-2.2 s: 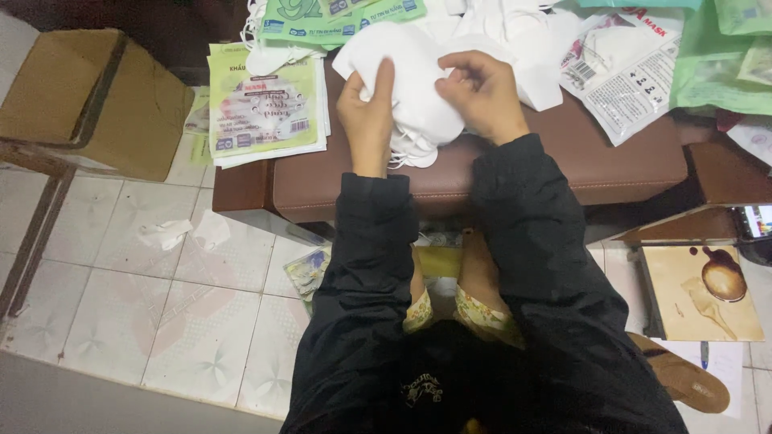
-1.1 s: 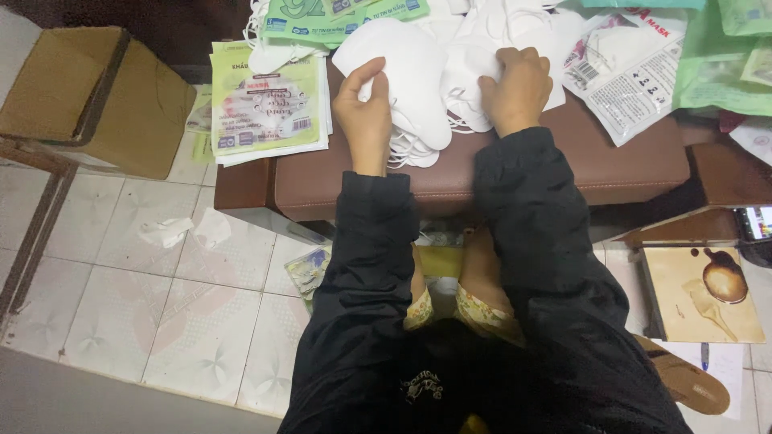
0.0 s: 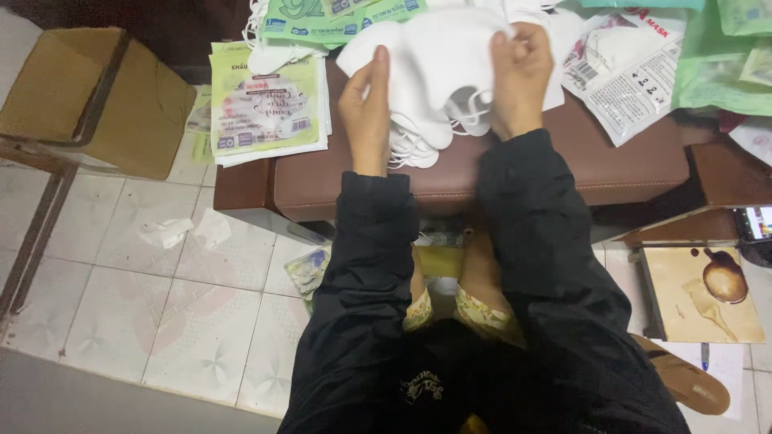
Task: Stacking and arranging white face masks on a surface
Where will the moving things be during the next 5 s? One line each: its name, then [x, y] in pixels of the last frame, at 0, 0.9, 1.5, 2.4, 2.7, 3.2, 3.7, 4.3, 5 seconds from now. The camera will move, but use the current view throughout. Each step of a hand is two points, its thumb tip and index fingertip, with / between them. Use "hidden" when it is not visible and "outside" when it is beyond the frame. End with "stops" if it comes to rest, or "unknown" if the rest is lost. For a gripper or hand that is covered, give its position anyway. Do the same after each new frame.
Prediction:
stack of white face masks: [396, 96] [402, 92] [401, 92] [408, 93] [405, 93] [408, 100] [407, 92] [411, 106] [410, 93]
white face mask: [446, 54] [405, 81] hidden hidden hidden hidden hidden hidden hidden
white face mask: hidden [478, 76] [498, 30] [411, 81] hidden hidden hidden hidden hidden
white face mask: hidden hidden hidden [471, 73] [479, 65] [425, 88] [407, 83] hidden hidden
white face mask: hidden hidden hidden hidden hidden hidden [472, 65] [423, 72] [413, 74]
left hand: [382, 55]/[385, 54] [384, 83]/[392, 68] [376, 82]/[381, 65] [378, 83]/[369, 54] [377, 92]/[396, 74] [393, 68]/[395, 96] [371, 81]/[342, 38] [398, 73]/[402, 70] [382, 71]/[382, 63]
right hand: [496, 37]/[508, 38] [493, 69]/[496, 55] [537, 26]/[547, 27] [485, 65]/[495, 50] [526, 37]/[520, 32] [463, 49]/[459, 51] [493, 57]/[503, 47] [449, 61]/[453, 57] [503, 77]/[504, 82]

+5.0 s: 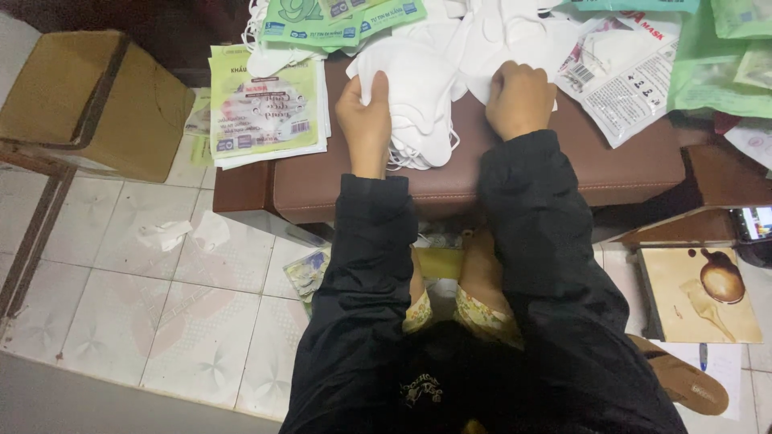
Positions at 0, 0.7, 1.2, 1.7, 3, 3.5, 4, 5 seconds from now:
white face mask: [501, 63] [493, 102] [478, 110] [489, 60] [411, 83] hidden hidden hidden
white face mask: hidden hidden hidden hidden [488, 44] [474, 84] [418, 93] hidden
white face mask: hidden hidden hidden hidden hidden hidden [482, 54] [471, 42]
left hand: [379, 74]/[379, 66] [378, 73]/[384, 67] [376, 73]/[384, 72] [383, 75]/[388, 83] [379, 70]/[389, 77] [379, 64]/[372, 104] [384, 72]/[385, 73] [380, 71]/[383, 69]
right hand: [500, 80]/[501, 85] [465, 69]/[471, 51] [470, 102]/[498, 74] [489, 45]/[501, 47] [520, 50]/[508, 40] [509, 44]/[505, 35] [488, 79]/[508, 41] [529, 36]/[529, 18]

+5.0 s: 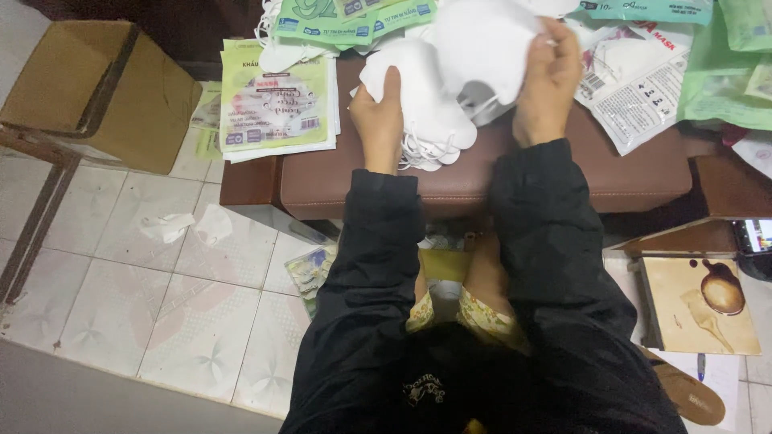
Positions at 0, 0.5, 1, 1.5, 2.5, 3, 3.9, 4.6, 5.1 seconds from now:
stack of white face masks: [416, 102] [417, 100] [418, 99] [417, 104] [418, 98] [417, 97] [420, 102] [403, 77] [411, 84]
white face mask: [482, 46] [420, 83] hidden hidden hidden hidden hidden hidden hidden
white face mask: hidden [492, 71] [486, 75] [483, 43] [421, 81] hidden hidden hidden hidden
white face mask: hidden hidden hidden hidden [508, 53] [519, 48] [435, 90] hidden hidden
bunch of white face masks: hidden hidden hidden hidden hidden hidden hidden [469, 77] [512, 55]
left hand: [391, 71]/[394, 70] [392, 73]/[385, 67] [390, 72]/[383, 67] [393, 76]/[393, 83] [397, 72]/[391, 70] [393, 72]/[386, 67] [407, 76]/[394, 66] [364, 70]/[362, 65] [385, 71]/[375, 62]
right hand: [541, 41]/[541, 24] [514, 63]/[523, 41] [494, 101]/[498, 92] [507, 55]/[530, 7] [478, 91]/[489, 88] [581, 29]/[582, 14] [490, 52]/[481, 42] [424, 78]/[455, 36] [509, 64]/[557, 18]

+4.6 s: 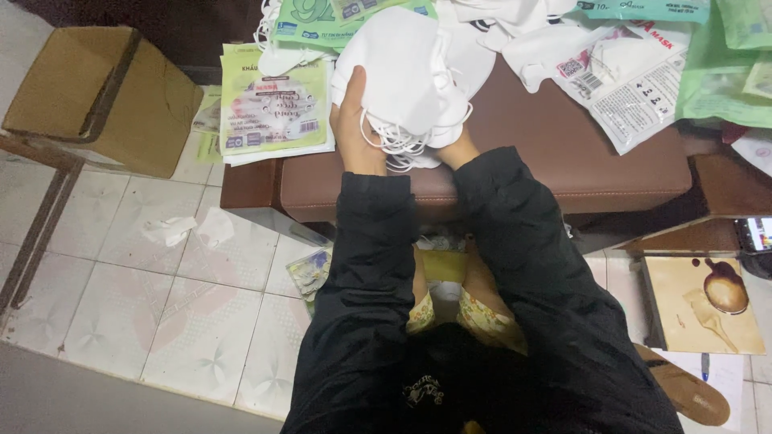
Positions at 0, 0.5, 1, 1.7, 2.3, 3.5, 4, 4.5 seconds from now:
stack of white face masks: [401, 78] [409, 86] [426, 91] [429, 96] [419, 94] [429, 105] [418, 95] [423, 80]
bunch of white face masks: [464, 78] [508, 55] [497, 72] [497, 72] hidden hidden hidden hidden
white face mask: hidden hidden [507, 49] [511, 38] [489, 35] [437, 67] hidden hidden
white face mask: hidden hidden hidden hidden hidden [507, 51] [465, 51] [442, 57]
left hand: [361, 73]/[360, 67] [383, 73]/[373, 64] [404, 73]/[391, 62] [407, 75]/[388, 69] [386, 78]/[381, 70] [404, 82]/[395, 62] [395, 77]/[382, 65] [415, 65]/[340, 48]
right hand: [422, 79]/[452, 37] [507, 65]/[554, 18] [510, 79]/[540, 38] [546, 48]/[545, 40] [522, 50]/[528, 48] [451, 95]/[463, 77] [494, 60]/[502, 64] [446, 81]/[469, 51]

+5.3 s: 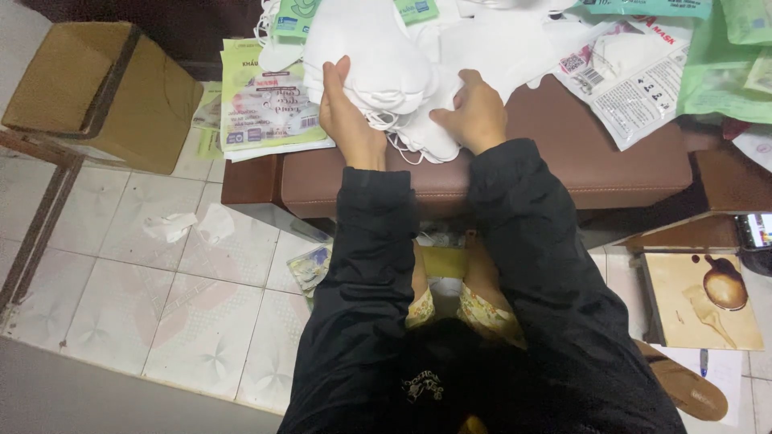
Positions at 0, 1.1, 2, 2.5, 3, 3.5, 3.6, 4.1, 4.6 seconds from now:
stack of white face masks: [368, 58] [410, 76] [410, 81] [410, 81] [420, 84] [421, 87] [421, 88] [419, 99] [420, 99]
small bunch of white face masks: [434, 123] [485, 62] [483, 83] [483, 83] [483, 83] [483, 83] [483, 83] hidden hidden
white face mask: hidden hidden [496, 55] [510, 42] [428, 74] hidden hidden hidden hidden
folded white face masks: hidden hidden hidden hidden hidden [504, 43] [509, 35] [450, 59] [449, 54]
left hand: [328, 66]/[345, 58] [401, 79]/[400, 67] [404, 75]/[402, 73] [396, 65]/[403, 68] [407, 73]/[416, 72] [406, 75]/[412, 72] [401, 75]/[407, 79] [412, 61]/[426, 56] [417, 65]/[427, 59]
right hand: [433, 112]/[463, 74] [512, 63]/[521, 50] [503, 63]/[538, 37] [550, 25]/[557, 31] [497, 43]/[494, 42] [538, 33]/[542, 30] [557, 25]/[559, 25] [485, 50]/[493, 45] [477, 57]/[476, 56]

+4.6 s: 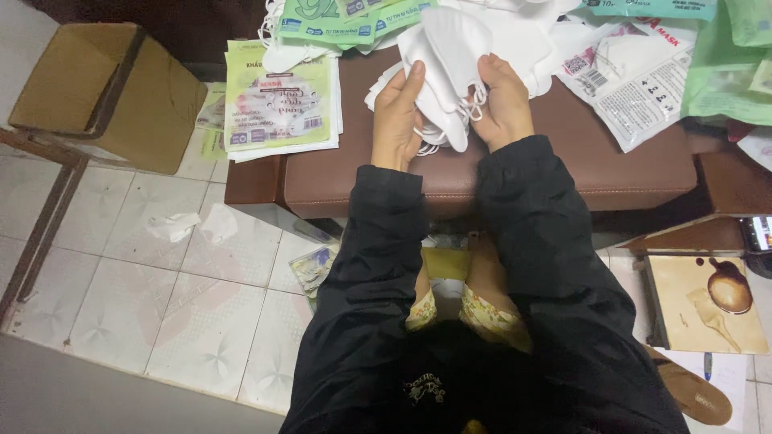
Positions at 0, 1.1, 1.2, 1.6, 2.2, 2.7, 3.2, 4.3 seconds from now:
stack of white face masks: [425, 99] [425, 91] [423, 91] [388, 72] [382, 81] [417, 85] [422, 90] [424, 92]
folded white face masks: [454, 54] [431, 63] [429, 61] hidden hidden hidden hidden hidden
white face mask: hidden hidden hidden [459, 52] [459, 36] [425, 75] hidden hidden
left hand: [422, 65]/[432, 59] [433, 74]/[366, 42] [422, 79]/[359, 37] [365, 74]/[320, 29] [354, 58]/[346, 53] [391, 84]/[338, 46] [399, 84]/[397, 63] [404, 85]/[353, 45]
right hand: [482, 57]/[481, 56] [459, 61]/[455, 50] [448, 68]/[449, 54] [469, 40]/[511, 17] [506, 3]/outside [507, 56]/[542, 22] [524, 69]/[565, 51] [510, 81]/[546, 51]

